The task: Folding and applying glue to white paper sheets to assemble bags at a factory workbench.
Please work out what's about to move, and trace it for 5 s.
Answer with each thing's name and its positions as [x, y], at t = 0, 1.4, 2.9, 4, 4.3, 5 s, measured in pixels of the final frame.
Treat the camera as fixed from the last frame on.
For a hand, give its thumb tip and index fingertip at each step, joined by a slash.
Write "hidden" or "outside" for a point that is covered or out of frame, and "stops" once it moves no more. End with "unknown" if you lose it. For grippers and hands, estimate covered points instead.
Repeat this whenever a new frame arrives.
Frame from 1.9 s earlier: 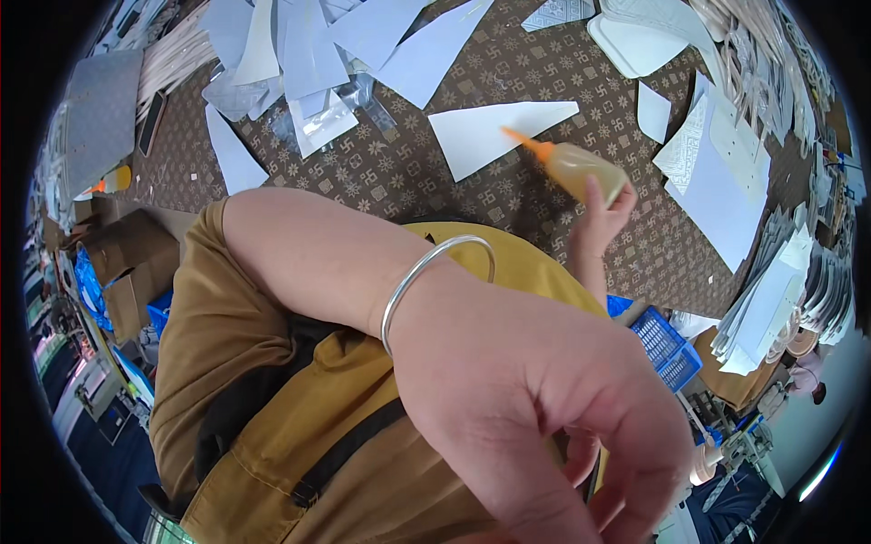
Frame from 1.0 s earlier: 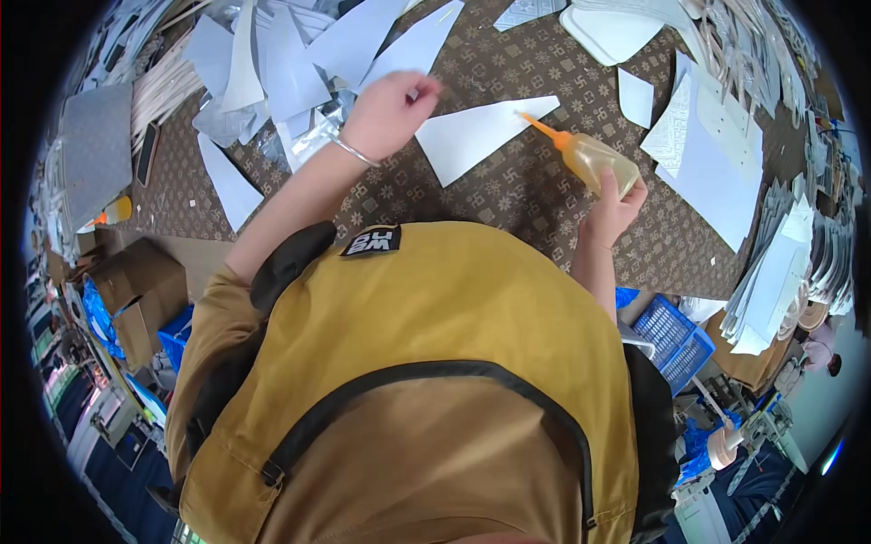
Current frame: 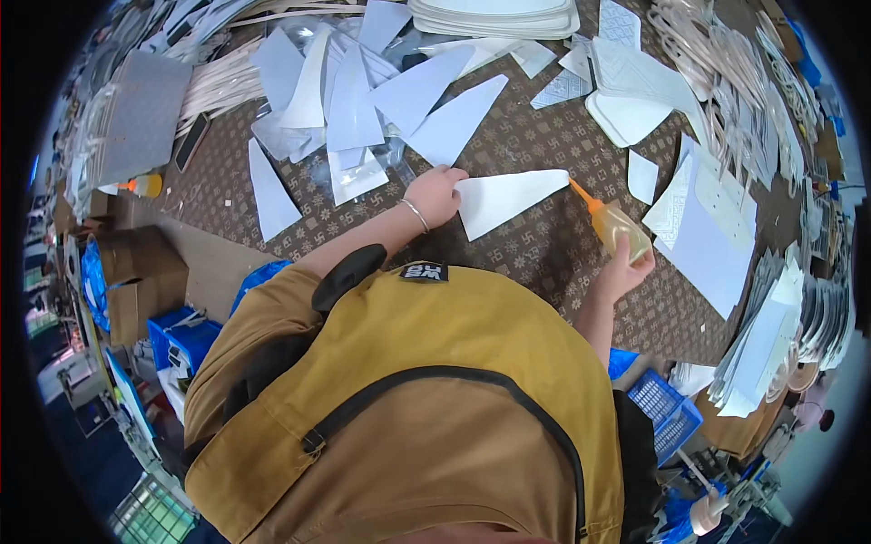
glue bottle with orange nozzle: [616, 228] [203, 198] [214, 186] stops
white triangular piece: [501, 199] [496, 191] [515, 172] [448, 162] [531, 178] [629, 331]
white bag panel with handle: [710, 231] [710, 231] [680, 217] [604, 275] [567, 252] [575, 261]
left hand: [447, 188]/[455, 176] [218, 178]/[198, 190] [473, 222]/[473, 215] [400, 133]/[398, 112] [570, 165]/[577, 137] [592, 206]/[598, 176]
right hand: [623, 229]/[643, 236] [532, 231]/[526, 227] [724, 268]/[729, 273] [652, 330]/[658, 320] [640, 294]/[657, 297] [651, 357]/[647, 356]

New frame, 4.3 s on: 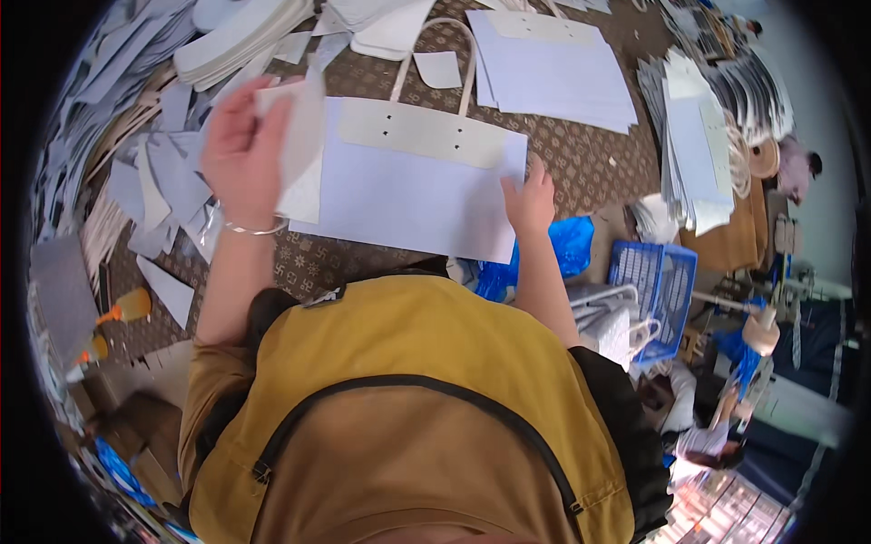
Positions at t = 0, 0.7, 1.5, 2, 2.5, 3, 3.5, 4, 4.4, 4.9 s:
white triangular piece: [297, 136] [530, 213] [470, 190] [474, 187] [469, 188] [472, 187] [471, 186] [473, 172] [473, 172] [479, 176]
white bag panel with handle: [408, 177] [424, 180] [380, 183] stops
left hand: [283, 102]/[274, 80] [419, 126]/[407, 98] [366, 137]/[339, 126] [449, 155]/[451, 125] [470, 156]/[468, 122] [469, 176]/[471, 121] [464, 184]/[471, 121] [465, 182]/[470, 122] [479, 160]/[473, 116] [313, 163]/[282, 140]
right hand: [516, 171]/[538, 164] [564, 220]/[560, 222] [492, 189]/[491, 193] [497, 181]/[496, 185] [492, 178]/[495, 182] [509, 201]/[513, 204] [506, 203]/[513, 206] [467, 231]/[479, 188] [466, 237]/[478, 194] [455, 185]/[469, 146]

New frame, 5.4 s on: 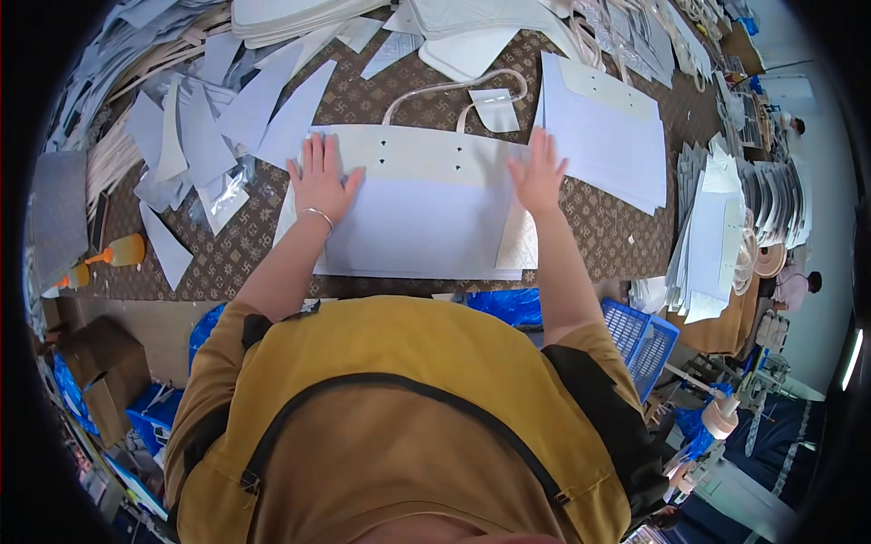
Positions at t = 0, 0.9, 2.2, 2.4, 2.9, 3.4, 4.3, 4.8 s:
white bag panel with handle: [415, 204] [415, 204] [704, 239] stops
white bag panel with handle: [606, 129] [606, 129] [606, 129] [605, 137] [600, 131] [532, 174] [495, 191] [495, 191]
white triangular piece: [252, 109] [252, 109] [252, 109] [252, 109] [252, 109] [252, 109] [374, 141] [407, 219]
right hand: [505, 160]/[537, 132] [490, 245]/[525, 225] [722, 276]/[738, 275] [690, 227]/[706, 227] [635, 173]/[657, 177] [603, 209]/[605, 197] [400, 168]/[398, 172] [425, 213]/[429, 219]

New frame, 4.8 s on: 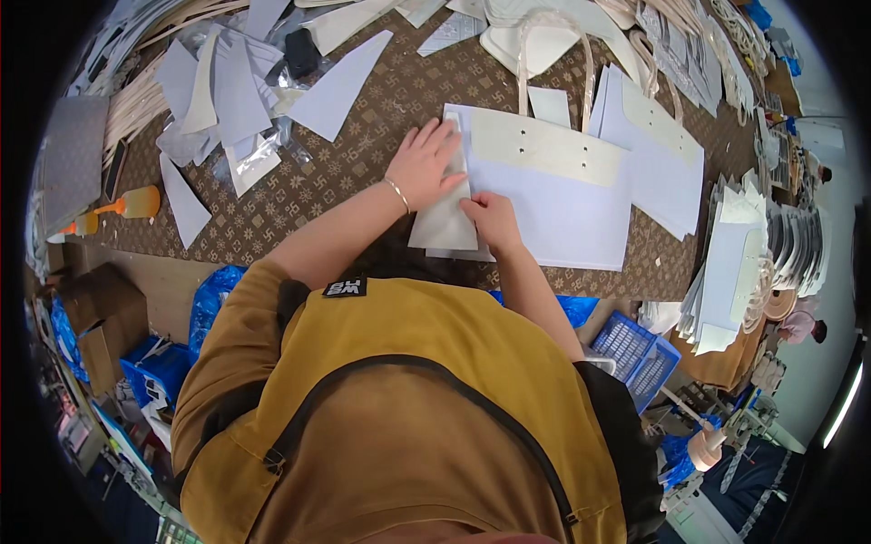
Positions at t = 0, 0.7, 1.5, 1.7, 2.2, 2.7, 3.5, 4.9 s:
white triangular piece: [444, 207] [432, 207] [434, 208] [434, 208] [430, 209] [427, 207] [436, 196] [443, 178]
white triangular piece: [336, 92] [336, 92] [336, 92] [336, 92] [336, 92] [336, 92] [349, 85] [604, 230]
left hand: [460, 176]/[458, 138] [455, 165]/[448, 123] unknown
right hand: [464, 203]/[466, 210] [452, 195]/[461, 200] [449, 228]/[472, 229] [435, 235]/[469, 232] [433, 236]/[467, 230] [429, 271]/[430, 219] [500, 253]/[522, 229] [615, 220]/[611, 220]

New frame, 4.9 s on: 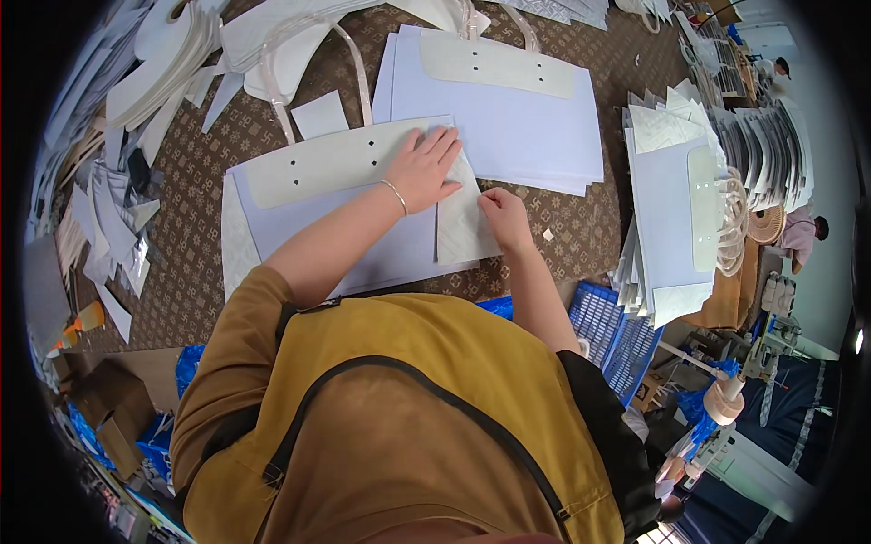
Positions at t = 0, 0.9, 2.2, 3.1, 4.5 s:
white triangular piece: [463, 218] [463, 216] [457, 200] [463, 190] [440, 176]
left hand: [456, 184]/[457, 143] [459, 183]/[460, 139] [462, 147]/[476, 104] [468, 220]/[490, 180] [410, 172]/[421, 132]
right hand: [481, 199]/[480, 201] [488, 214]/[493, 216] [416, 267]/[445, 220] [444, 262]/[469, 242] [568, 308]/[577, 310]

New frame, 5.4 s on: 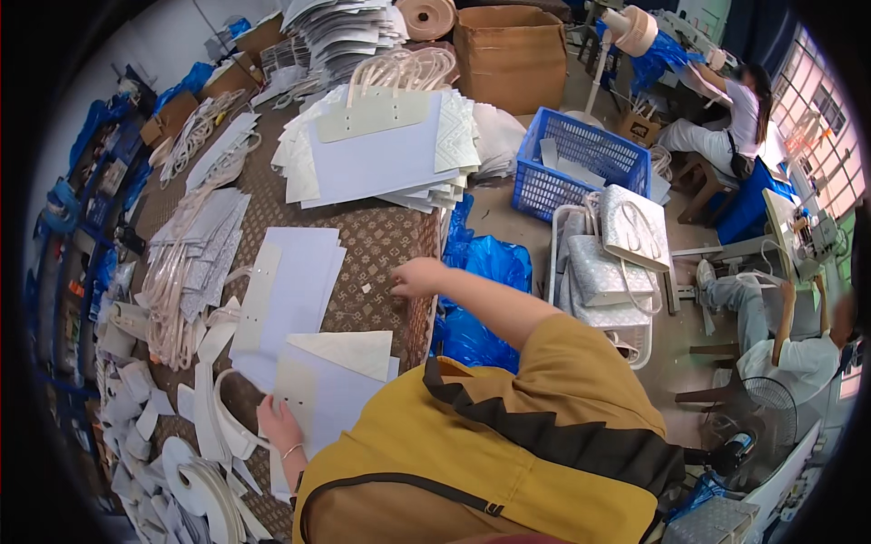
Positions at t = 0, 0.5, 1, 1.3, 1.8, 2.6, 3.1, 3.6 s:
white bag panel with handle: [327, 401] [324, 400] [321, 405] [321, 405] [321, 405] [330, 454] [287, 430] [384, 112]
white triangular piece: hidden hidden hidden hidden hidden [358, 520] [292, 501] [306, 116]
white triangular piece: [351, 351] [360, 344] hidden hidden hidden [386, 358] [336, 326] [464, 131]
left hand: [282, 405]/[271, 400] [307, 412]/[282, 410] [308, 456]/[288, 464] [279, 489]/[258, 494] [305, 481]/[284, 492] [355, 475]/[329, 486] [374, 485]/[340, 491] [368, 446]/[337, 438]
right hand: [395, 294]/[399, 282] [343, 393]/[319, 369] [304, 377]/[288, 347] [332, 380]/[311, 350] [329, 385]/[308, 356] [328, 381]/[301, 360] [294, 390]/[276, 374] [388, 81]/[386, 55]

